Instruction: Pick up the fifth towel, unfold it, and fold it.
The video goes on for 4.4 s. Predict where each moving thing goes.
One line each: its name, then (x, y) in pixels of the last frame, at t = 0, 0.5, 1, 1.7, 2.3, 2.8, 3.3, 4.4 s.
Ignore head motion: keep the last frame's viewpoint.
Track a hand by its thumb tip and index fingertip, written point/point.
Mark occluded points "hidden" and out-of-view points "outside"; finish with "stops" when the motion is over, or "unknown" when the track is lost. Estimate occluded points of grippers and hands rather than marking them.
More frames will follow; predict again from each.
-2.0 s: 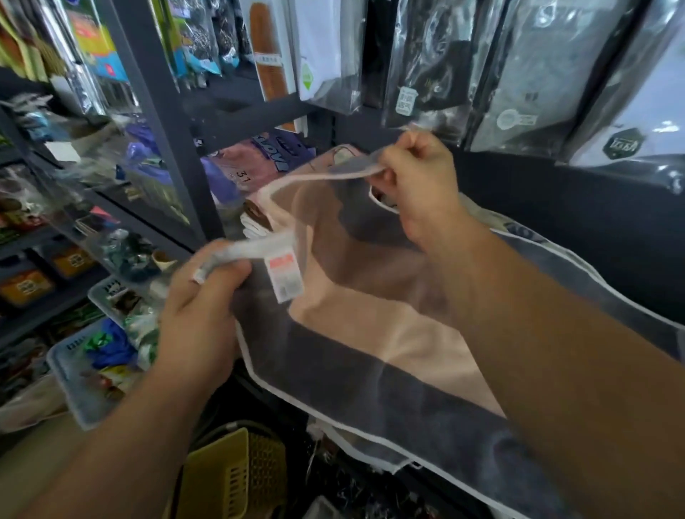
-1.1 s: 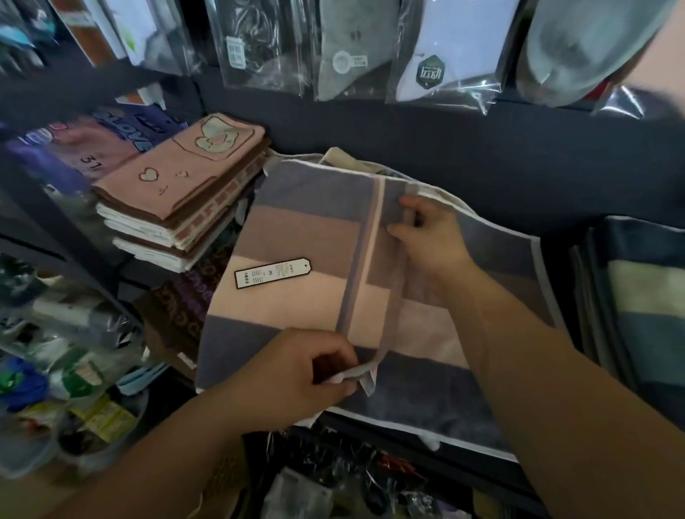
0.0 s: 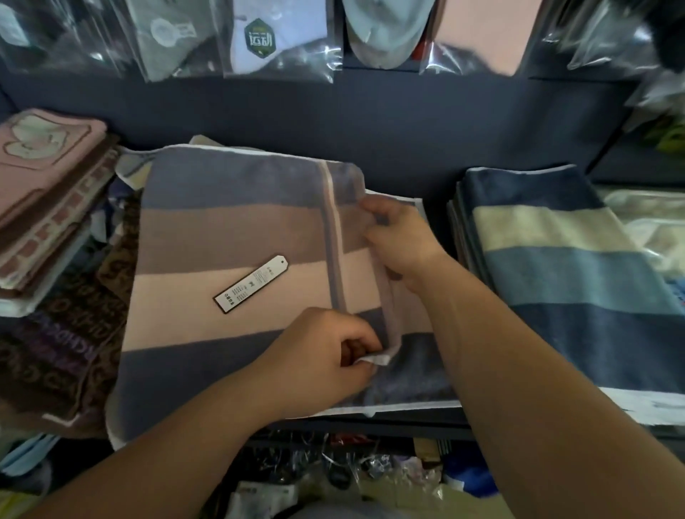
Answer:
grey, brown and peach striped towel: (268, 287) (318, 286) (308, 264) (274, 280) (268, 291) (256, 292) (253, 290) (274, 293)
left hand: (365, 365)/(383, 362) (450, 367)/(452, 373) (338, 292)/(333, 290) (170, 181)/(178, 182) (193, 210)/(181, 193) (373, 466)/(371, 389) (363, 407)/(363, 403) (388, 417)/(386, 424)
right hand: (373, 229)/(357, 204) (437, 226)/(440, 232) (345, 269)/(365, 232) (285, 280)/(319, 237) (370, 244)/(377, 251) (384, 244)/(389, 251) (390, 243)/(383, 254) (421, 227)/(421, 233)

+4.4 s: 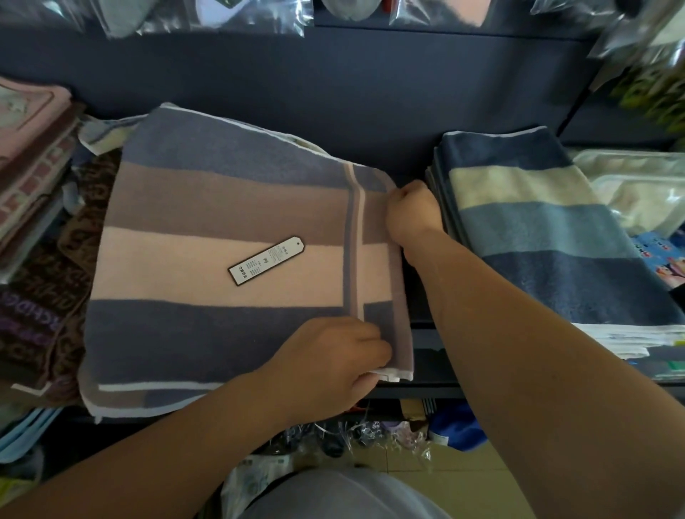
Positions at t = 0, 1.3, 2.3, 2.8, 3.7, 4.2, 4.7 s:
grey, brown and peach striped towel: (257, 257) (270, 259) (249, 254) (248, 257) (334, 239) (352, 277) (350, 278)
left hand: (371, 365)/(370, 371) (214, 190)/(196, 151) (181, 153)/(168, 141) (146, 241)/(152, 211) (373, 246)/(385, 184) (365, 245)/(374, 240) (356, 265)/(328, 219)
right hand: (400, 190)/(401, 198) (388, 185)/(396, 205) (266, 276)/(267, 221) (272, 258)/(287, 212) (407, 208)/(384, 242) (382, 260)/(391, 255) (392, 285)/(396, 242)

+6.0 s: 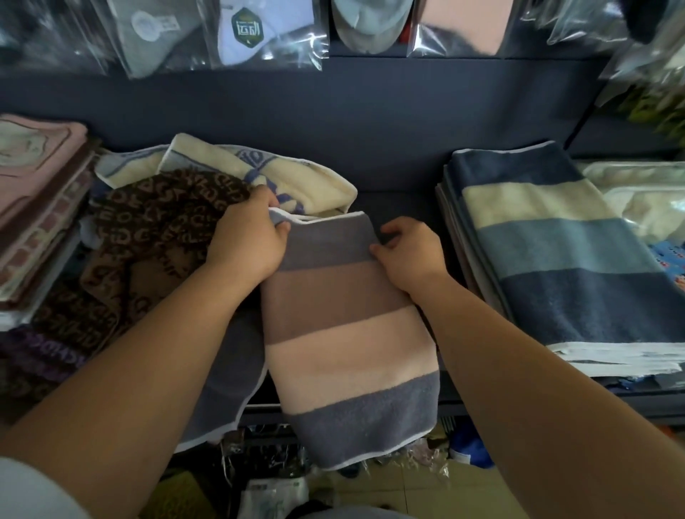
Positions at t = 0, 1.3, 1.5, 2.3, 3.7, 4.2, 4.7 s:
grey, brown and peach striped towel: (345, 326) (333, 292) (330, 290) (547, 329) (575, 241) (547, 238) (555, 238)
left hand: (286, 219)/(274, 208) (318, 169)/(293, 169) (306, 171)/(283, 173) (423, 177)/(398, 185) (549, 139)/(530, 127) (610, 178)/(604, 156) (586, 201)/(578, 167)
right hand: (372, 245)/(382, 230) (359, 339)/(371, 303) (376, 367)/(394, 352) outside/(667, 344) (664, 301)/outside (612, 249)/(642, 236) (549, 274)/(589, 214)

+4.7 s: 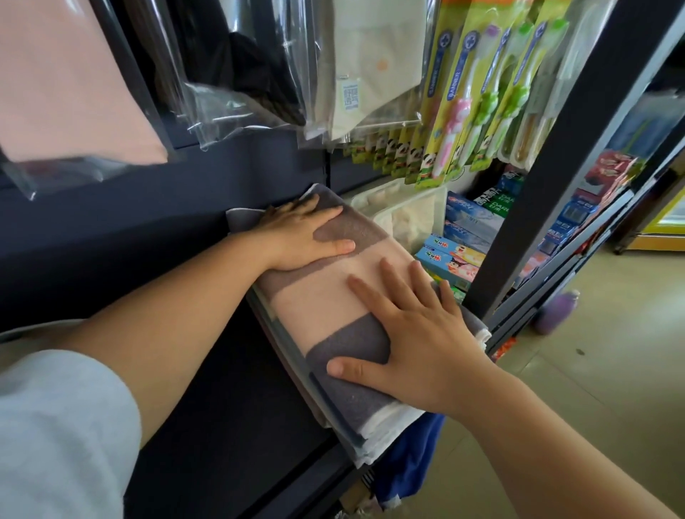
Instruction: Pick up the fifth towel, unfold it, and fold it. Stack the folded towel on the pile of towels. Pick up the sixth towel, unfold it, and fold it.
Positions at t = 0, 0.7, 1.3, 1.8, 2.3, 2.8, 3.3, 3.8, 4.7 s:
grey, brown and peach striped towel: (337, 300) (280, 324) stops
left hand: (354, 243)/(341, 206) (160, 377)/(126, 343) outside outside outside outside unknown
right hand: (333, 366)/(352, 267) (282, 387)/(275, 322) outside outside outside (145, 343)/(138, 317) outside outside/(3, 446) (176, 379)/(149, 376)

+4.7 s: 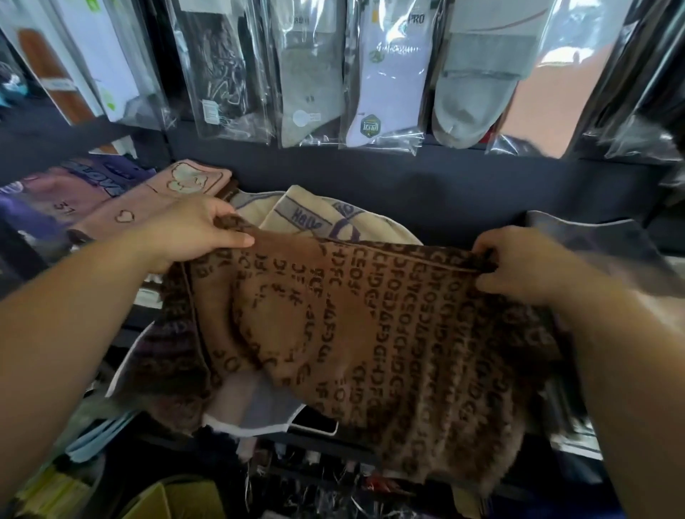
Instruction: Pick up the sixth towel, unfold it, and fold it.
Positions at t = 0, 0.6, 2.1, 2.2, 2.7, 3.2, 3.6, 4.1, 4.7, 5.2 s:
brown letter-patterned towel: (342, 332) (352, 288) (326, 274) (326, 267) (366, 274) (290, 279) (245, 289) (340, 303) (356, 293) (363, 295)
left hand: (258, 244)/(251, 238) (279, 191)/(266, 190) (156, 295)/(170, 290) (171, 279)/(185, 281) (239, 342)/(217, 343) (67, 302)/(73, 300) outside (292, 327)/(274, 337) (402, 355)/(394, 367) (434, 365)/(432, 338)
right hand: (479, 284)/(473, 271) (492, 227)/(490, 220) (301, 325)/(291, 303) (292, 300)/(289, 278) (287, 259)/(275, 244) (229, 212)/(221, 190) (172, 145)/(171, 137) (312, 205)/(311, 193) (387, 257)/(391, 248) (413, 246)/(421, 253)

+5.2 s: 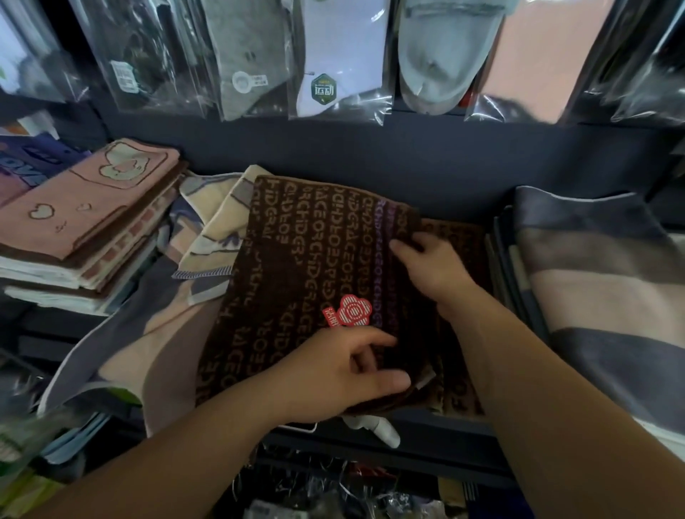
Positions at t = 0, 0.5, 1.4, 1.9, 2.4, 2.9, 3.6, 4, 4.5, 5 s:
brown letter-patterned towel: (326, 294) (325, 304) (272, 281) (245, 300) (244, 295) (261, 301) (260, 300) (266, 290) (280, 302) (296, 303)
left hand: (404, 378)/(404, 342) (249, 323)/(229, 313) (164, 316)/(179, 304) (107, 337)/(113, 313) (255, 354)/(228, 344) (311, 425)/(295, 372) (262, 334)/(265, 329) (319, 349)/(316, 345) (383, 417)/(390, 390) (392, 418)/(407, 407)
right hand: (385, 235)/(398, 239) (260, 257)/(262, 230) (181, 167)/(221, 166) (146, 227)/(173, 192) (317, 243)/(331, 222) (328, 271)/(340, 240) (322, 245)/(329, 230) (379, 202)/(379, 177) (386, 261)/(391, 243) (422, 249)/(428, 239)

